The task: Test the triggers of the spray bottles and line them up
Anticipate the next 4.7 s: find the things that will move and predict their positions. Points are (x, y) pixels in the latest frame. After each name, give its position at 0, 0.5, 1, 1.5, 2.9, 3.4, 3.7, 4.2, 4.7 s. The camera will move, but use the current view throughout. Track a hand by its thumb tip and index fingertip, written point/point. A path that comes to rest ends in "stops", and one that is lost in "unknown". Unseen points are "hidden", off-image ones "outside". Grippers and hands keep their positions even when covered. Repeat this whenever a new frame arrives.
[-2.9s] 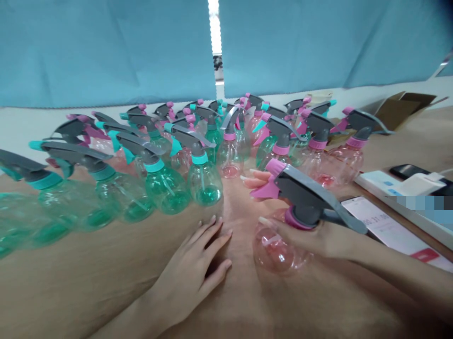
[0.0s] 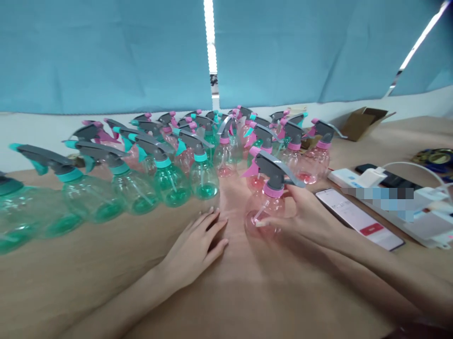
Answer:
pink spray bottle with grey trigger head: (268, 202) (238, 175) (233, 167) stops
pink spray bottle with grey trigger head: (260, 159) (260, 159) (260, 159) (260, 159) (280, 206) (268, 199) (267, 196) stops
left hand: (225, 240)/(226, 219) (225, 242)/(227, 223) (224, 244)/(226, 224) (222, 240)/(226, 224) (286, 246)/(267, 201) (248, 249)/(240, 209) (235, 249)/(232, 217) (234, 245)/(234, 218) (234, 243)/(235, 217)
right hand: (262, 222)/(266, 191) (232, 187)/(239, 166) (229, 176)/(238, 153) (267, 162)/(275, 152) (259, 194)/(266, 183) (251, 179)/(256, 181) (253, 184)/(252, 181) (253, 179)/(263, 184) (252, 181)/(253, 181)

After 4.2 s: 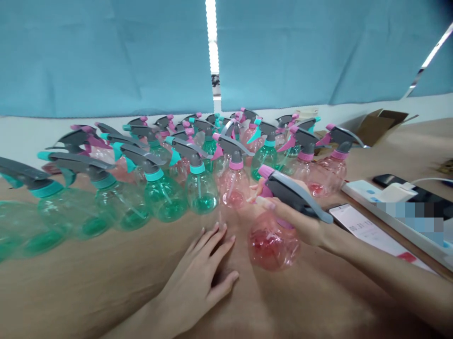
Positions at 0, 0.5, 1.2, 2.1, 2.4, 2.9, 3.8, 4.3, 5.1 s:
right hand: (259, 202)/(272, 207) (258, 202)/(258, 201) (262, 216)/(260, 221) (267, 217)/(285, 219) (265, 215)/(284, 216) (266, 216)/(279, 224) (260, 215)/(242, 187) unknown

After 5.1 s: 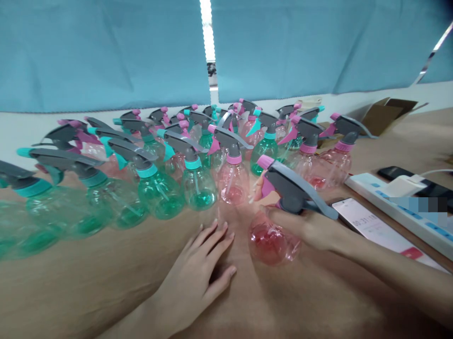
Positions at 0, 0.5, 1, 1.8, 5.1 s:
right hand: (266, 208)/(290, 215) (261, 211)/(247, 190) unknown

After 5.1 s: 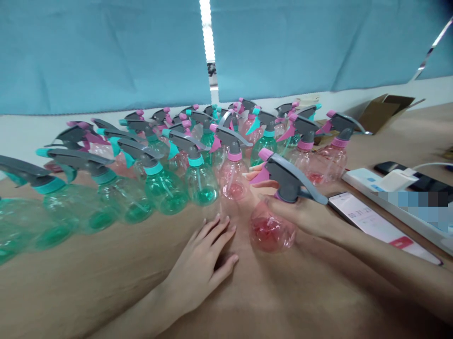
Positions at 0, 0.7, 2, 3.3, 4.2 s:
pink spray bottle with grey trigger head: (280, 208) (278, 213) (264, 158) (268, 156) (268, 156)
pink spray bottle with grey trigger head: (302, 157) (302, 157) (302, 157) (308, 164) (265, 234)
left hand: (236, 257)/(237, 229) (235, 256)/(237, 229) (231, 254)/(237, 228) (263, 246)/(275, 239) unknown
right hand: (262, 199)/(261, 192) (267, 225)/(270, 189) (266, 168)/(271, 149) (299, 164)/(322, 168) (255, 242)/(251, 198)

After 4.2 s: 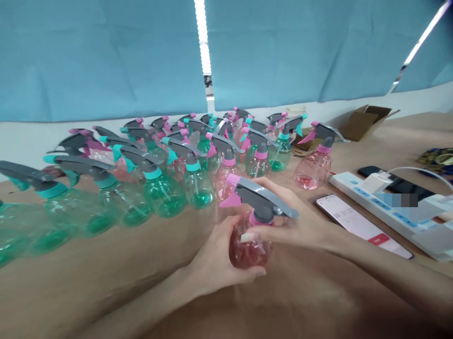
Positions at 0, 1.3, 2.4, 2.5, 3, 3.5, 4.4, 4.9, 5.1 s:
pink spray bottle with grey trigger head: (256, 232) (263, 216) stops
right hand: (246, 238)/(243, 199) (236, 203)/(249, 209) (241, 204)/(227, 188) (242, 206)/(227, 188) (239, 208)/(229, 187) (250, 212)/(244, 203) (257, 211)/(251, 198) (255, 209)/(249, 209) (247, 207)/(245, 205)

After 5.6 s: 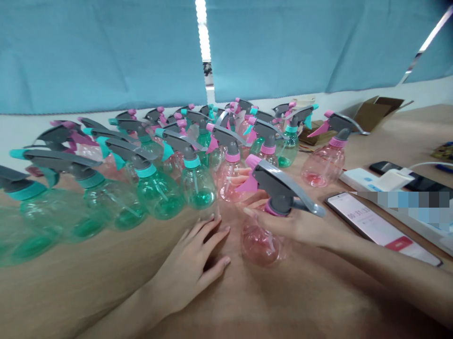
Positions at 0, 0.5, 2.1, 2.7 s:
pink spray bottle with grey trigger head: (272, 221) (271, 220) (276, 211) (274, 210)
right hand: (249, 211)/(233, 192) (246, 211)/(250, 214) (268, 208)/(285, 205) (261, 202)/(255, 200)

